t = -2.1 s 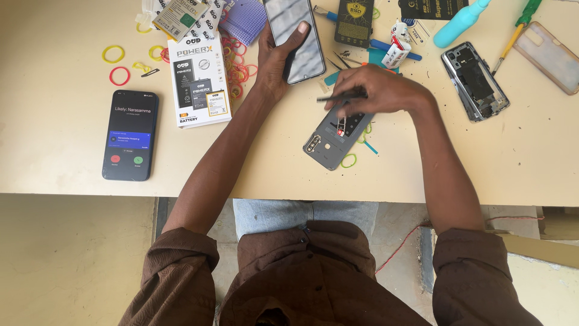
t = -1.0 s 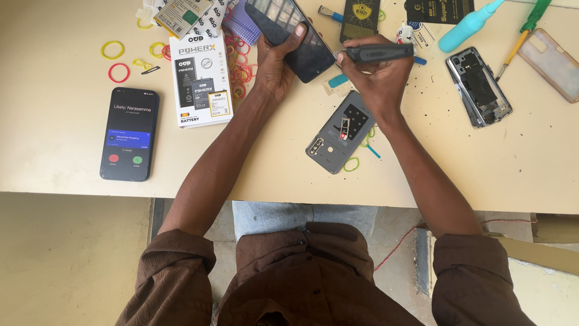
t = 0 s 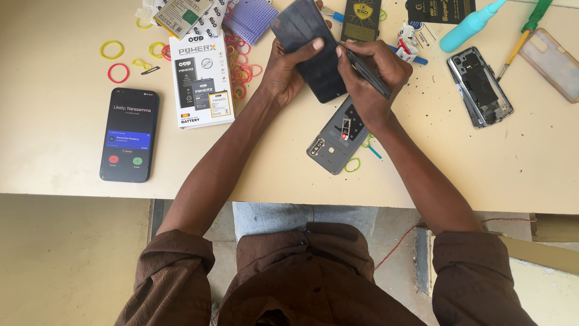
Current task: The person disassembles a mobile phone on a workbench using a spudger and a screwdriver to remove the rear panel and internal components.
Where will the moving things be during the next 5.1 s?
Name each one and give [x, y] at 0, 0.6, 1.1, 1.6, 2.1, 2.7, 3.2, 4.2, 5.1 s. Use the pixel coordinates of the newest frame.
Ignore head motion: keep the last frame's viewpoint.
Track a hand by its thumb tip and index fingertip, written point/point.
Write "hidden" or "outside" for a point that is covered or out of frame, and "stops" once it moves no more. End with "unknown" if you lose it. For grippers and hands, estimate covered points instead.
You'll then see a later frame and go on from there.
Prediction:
black smartphone body: [310, 51] [322, 60] [328, 62] [329, 59] [329, 51] [345, 63] [339, 42] [301, 46] [301, 47]
black-handled prying blade: [365, 72] [365, 78] [380, 75] [397, 70] [418, 52] [359, 65] [387, 35] hidden hidden
silver phone midframe: hidden hidden hidden hidden hidden hidden [339, 44] [302, 48] [311, 49]
left hand: [318, 43]/[318, 22] [331, 58]/[330, 22] [345, 62]/[340, 41] [350, 66]/[348, 41] [346, 58]/[321, 19] [339, 65]/[346, 47] [270, 19]/outside [266, 18]/[303, 10] [260, 21]/[305, 8]
right hand: [340, 49]/[350, 47] [341, 48]/[349, 46] [350, 43]/[364, 43] [359, 43]/[375, 41] [374, 37]/[390, 30] [363, 37]/[345, 54] [347, 48]/[349, 19] [340, 61]/[346, 51] [307, 94]/[333, 30]

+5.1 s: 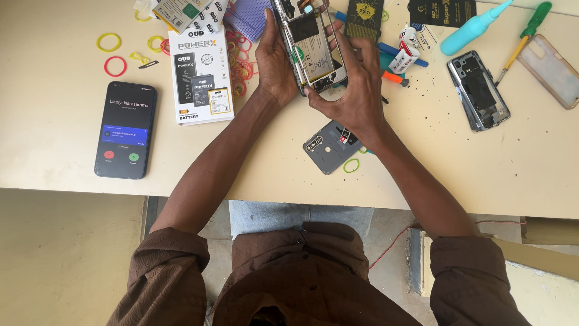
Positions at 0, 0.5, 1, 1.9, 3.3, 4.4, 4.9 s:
black smartphone body: [304, 43] [299, 42] [302, 45] [306, 48] [299, 62] stops
silver phone midframe: [313, 45] [311, 48] [316, 46] [339, 137] [334, 136] stops
orange screwdriver: [391, 77] [391, 77] [391, 77] [391, 77] [371, 60] [359, 44] [356, 49]
left hand: [263, 14]/[310, 3] [259, 11]/[308, 8] [261, 14]/[306, 3] [269, 7]/[316, 9] [273, 17]/[315, 26] [276, 16]/[312, 19] [278, 17]/[312, 5]
right hand: [309, 92]/[338, 26] [313, 95]/[341, 35] [318, 95]/[341, 28] [377, 143]/[351, 102] [371, 62]/[369, 55] [349, 48]/[348, 42] [350, 52]/[348, 46]

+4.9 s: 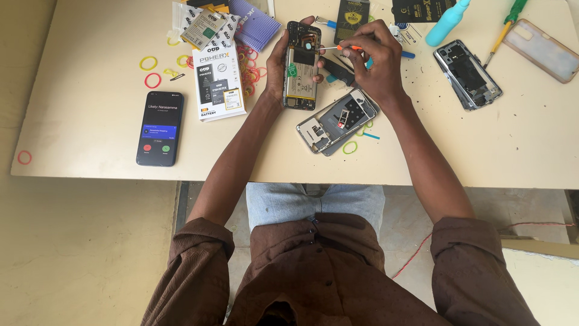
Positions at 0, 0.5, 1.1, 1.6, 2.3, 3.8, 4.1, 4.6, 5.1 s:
orange screwdriver: [351, 48] [345, 50] [344, 51] [344, 52] [346, 53] [349, 54] [344, 56] stops

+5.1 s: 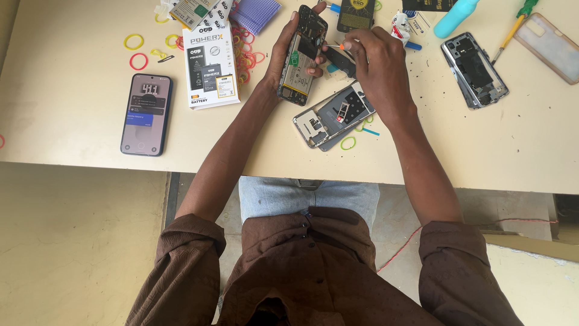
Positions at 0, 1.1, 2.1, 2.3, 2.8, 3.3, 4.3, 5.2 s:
orange screwdriver: [348, 46] [352, 49] [353, 39] [353, 47] [341, 47] [335, 45] [340, 57] [343, 77]
left hand: [290, 14]/[321, 4] [290, 14]/[321, 4] [291, 15]/[322, 4] [292, 17]/[322, 6] [296, 18]/[326, 9] [296, 19]/[328, 9] [296, 19]/[335, 17] [308, 27]/[344, 33]
right hand: [350, 45]/[348, 38] [349, 49]/[347, 43] [356, 45]/[351, 39] [333, 53]/[335, 41] [328, 50]/[333, 48] [330, 51]/[334, 46] [336, 59]/[337, 55] [333, 63]/[336, 61]

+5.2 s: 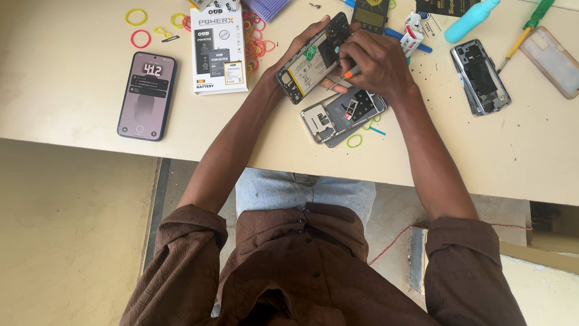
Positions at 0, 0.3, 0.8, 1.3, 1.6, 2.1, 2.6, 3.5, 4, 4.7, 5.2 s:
black smartphone body: [313, 58] [313, 58] [313, 59] [315, 58] [316, 52] [306, 48] stops
orange screwdriver: [353, 72] [354, 74] [348, 77] [354, 73] [386, 43] [364, 36] [364, 36] [365, 36] [363, 38] stops
left hand: [322, 18]/[357, 28] [321, 18]/[357, 27] [323, 18]/[358, 34] [323, 17]/[354, 36] [314, 11]/[348, 27] [297, 5]/[328, 23] [298, 3]/[333, 14] stops
right hand: [344, 58]/[348, 55] [347, 59]/[347, 58] [347, 59]/[344, 53] [344, 59]/[353, 54] [370, 44]/[376, 28] [366, 40]/[356, 31] [362, 42]/[354, 31] [359, 42]/[352, 32] [363, 41]/[359, 24] [358, 44]/[359, 26] [365, 48]/[358, 32]

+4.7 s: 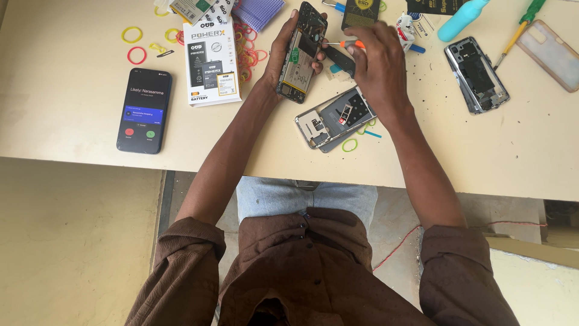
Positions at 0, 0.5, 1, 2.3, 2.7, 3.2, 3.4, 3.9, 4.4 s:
black smartphone body: [302, 53] [301, 52] [300, 53] [305, 61] stops
orange screwdriver: [355, 43] [355, 45] [367, 60] [327, 90] stops
black tweezers: [345, 61] [345, 61] [345, 61] [361, 27] [362, 32] [360, 43] stops
left hand: [291, 12]/[326, 23] [291, 13]/[327, 21] [286, 13]/[321, 14] [315, 43]/[317, 10] [316, 42]/[320, 12] [317, 42]/[322, 13] [317, 41]/[322, 14] [318, 43]/[323, 15] [318, 36]/[324, 24]
right hand: [350, 48]/[350, 31] [358, 51]/[350, 36] [353, 59]/[359, 52] [380, 29]/[361, 19] [356, 36]/[358, 29] [346, 47]/[355, 40] [346, 47]/[353, 41] [345, 47]/[353, 41] [346, 47]/[358, 43]

